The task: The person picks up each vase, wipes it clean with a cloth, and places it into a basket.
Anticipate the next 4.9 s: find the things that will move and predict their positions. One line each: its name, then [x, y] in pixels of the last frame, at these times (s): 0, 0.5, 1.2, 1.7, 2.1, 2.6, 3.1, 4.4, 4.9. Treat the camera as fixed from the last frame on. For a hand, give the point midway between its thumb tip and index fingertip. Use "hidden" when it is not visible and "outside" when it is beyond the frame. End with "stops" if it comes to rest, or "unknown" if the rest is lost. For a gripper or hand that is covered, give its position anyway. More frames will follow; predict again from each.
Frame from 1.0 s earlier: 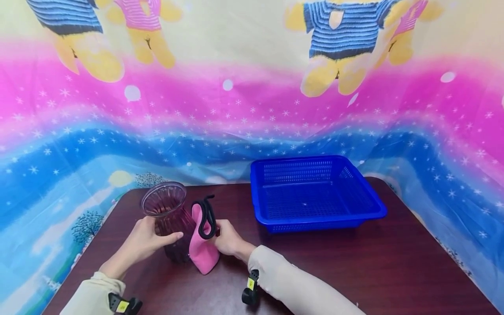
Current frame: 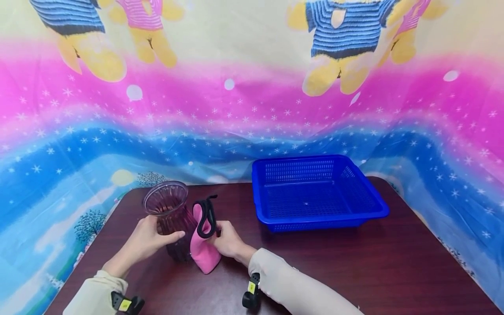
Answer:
pink cloth with black trim: [204, 239] [201, 235] [193, 224] [191, 219] [190, 219] [193, 222] [199, 230] [206, 238] [205, 238]
right hand: [206, 238] [201, 232] [193, 219] [192, 214] [193, 216] [194, 220] [204, 230] [211, 240] [210, 240]

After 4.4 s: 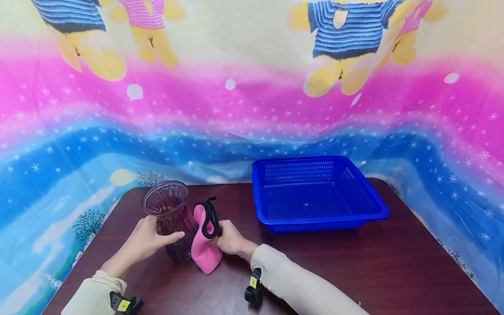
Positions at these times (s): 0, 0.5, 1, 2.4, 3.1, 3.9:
pink cloth with black trim: [206, 239] [205, 239] [201, 235] [191, 222] [197, 231] [204, 239]
right hand: [211, 241] [209, 241] [201, 232] [192, 218] [201, 231] [210, 241]

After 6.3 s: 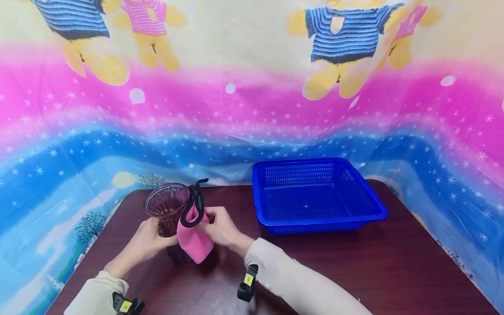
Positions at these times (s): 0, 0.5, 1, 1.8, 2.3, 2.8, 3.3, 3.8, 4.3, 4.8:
pink cloth with black trim: [194, 227] [191, 223] [192, 224] [198, 230] [203, 236] [206, 239] [206, 240] [205, 239] [202, 236] [196, 229]
right hand: [194, 223] [192, 220] [194, 222] [202, 231] [207, 237] [212, 240] [211, 243] [208, 240] [202, 232] [196, 226]

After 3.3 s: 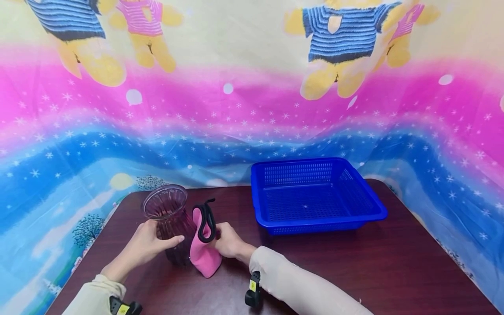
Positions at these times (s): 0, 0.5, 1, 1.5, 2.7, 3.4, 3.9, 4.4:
pink cloth with black trim: [205, 242] [204, 241] [200, 237] [195, 230] [191, 225] [197, 232] [202, 237] [204, 240]
right hand: [209, 244] [207, 241] [200, 234] [195, 227] [194, 223] [200, 232] [207, 238] [211, 242]

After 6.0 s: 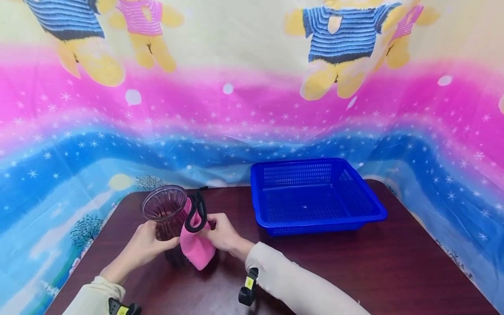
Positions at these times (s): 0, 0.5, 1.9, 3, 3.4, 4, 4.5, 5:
pink cloth with black trim: [197, 234] [192, 227] [192, 228] [203, 239] [205, 241] stops
right hand: [196, 231] [192, 224] [193, 224] [210, 239] [212, 240] [210, 241] [209, 240] [207, 235]

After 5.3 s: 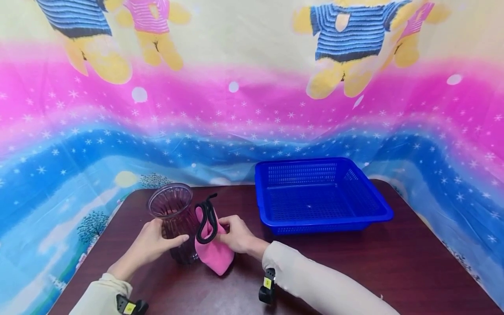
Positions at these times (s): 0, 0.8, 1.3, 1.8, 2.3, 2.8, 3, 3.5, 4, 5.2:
pink cloth with black trim: [213, 240] [220, 244] [225, 249] [231, 253] [238, 260] [249, 263] [252, 264] [260, 267] [270, 269] [296, 270]
right hand: [213, 233] [222, 238] [227, 240] [233, 245] [239, 251] [249, 255] [252, 256] [260, 259] [270, 262] [296, 264]

